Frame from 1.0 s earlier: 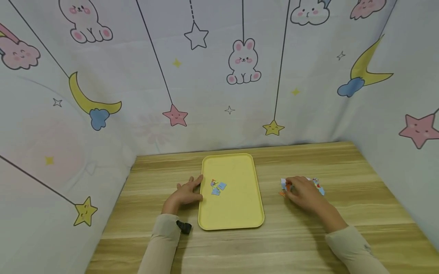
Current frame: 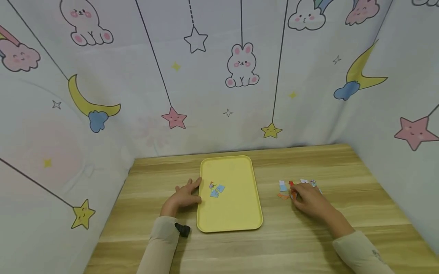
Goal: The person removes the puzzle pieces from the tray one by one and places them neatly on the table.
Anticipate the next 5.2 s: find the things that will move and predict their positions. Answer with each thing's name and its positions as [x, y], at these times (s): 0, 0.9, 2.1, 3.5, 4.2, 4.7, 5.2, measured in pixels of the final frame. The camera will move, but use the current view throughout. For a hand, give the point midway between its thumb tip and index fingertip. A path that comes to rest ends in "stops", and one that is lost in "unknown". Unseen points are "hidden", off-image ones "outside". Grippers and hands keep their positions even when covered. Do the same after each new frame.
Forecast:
right hand: [287, 193] [272, 188] [249, 185] [229, 182] [223, 182] [218, 184] [215, 188]

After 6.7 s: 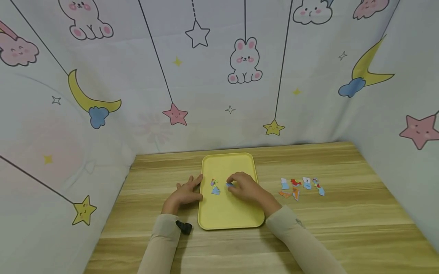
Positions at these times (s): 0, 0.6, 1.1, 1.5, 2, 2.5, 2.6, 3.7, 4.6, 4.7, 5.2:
light blue square puzzle piece: [230, 184] [235, 187] [240, 190] [244, 191] [249, 191] [253, 192] [254, 192] [271, 195] [288, 192] [290, 193] [298, 193]
right hand: [224, 184] [230, 187] [234, 190] [238, 191] [242, 191] [247, 192] [248, 192] [263, 195] [280, 192] [282, 192] [288, 192]

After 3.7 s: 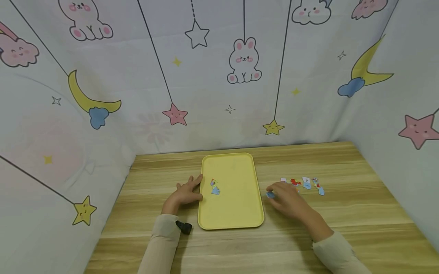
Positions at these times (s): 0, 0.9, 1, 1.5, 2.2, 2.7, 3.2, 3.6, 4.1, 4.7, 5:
light blue square puzzle piece: [270, 195] [288, 192] [290, 193] [298, 193] [303, 193] [305, 193] stops
right hand: [263, 194] [280, 192] [282, 192] [288, 191] [293, 191] [295, 192] [295, 193] [288, 190] [279, 185] [265, 183] [260, 184]

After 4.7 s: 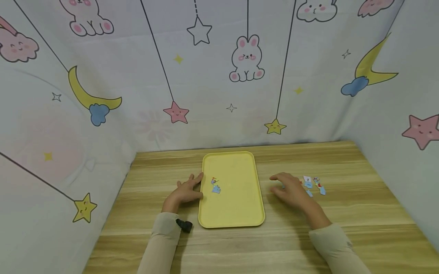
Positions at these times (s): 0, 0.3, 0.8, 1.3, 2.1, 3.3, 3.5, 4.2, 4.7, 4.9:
right hand: [266, 182] [261, 183] [253, 183] [243, 183] [233, 185] [219, 186] [217, 186] [211, 188] [212, 193] [214, 193]

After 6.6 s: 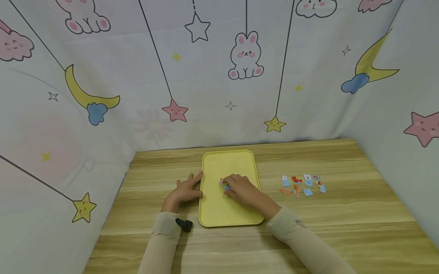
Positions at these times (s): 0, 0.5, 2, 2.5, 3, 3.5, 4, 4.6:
blue and yellow cartoon puzzle piece: [225, 185] [229, 186] [248, 186] [255, 184] [265, 185] [272, 185] [280, 187] [294, 190]
right hand: [220, 187] [223, 188] [243, 188] [250, 185] [259, 186] [267, 187] [274, 189] [289, 191]

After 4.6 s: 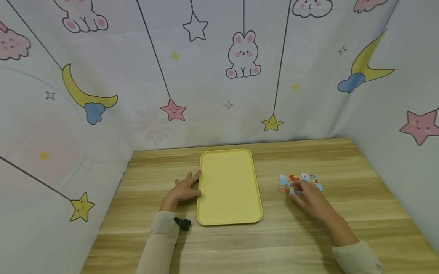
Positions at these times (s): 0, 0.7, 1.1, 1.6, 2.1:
blue and yellow cartoon puzzle piece: [292, 188] [313, 191] [315, 196] stops
right hand: [286, 189] [306, 192] [307, 195] [309, 198] [309, 199]

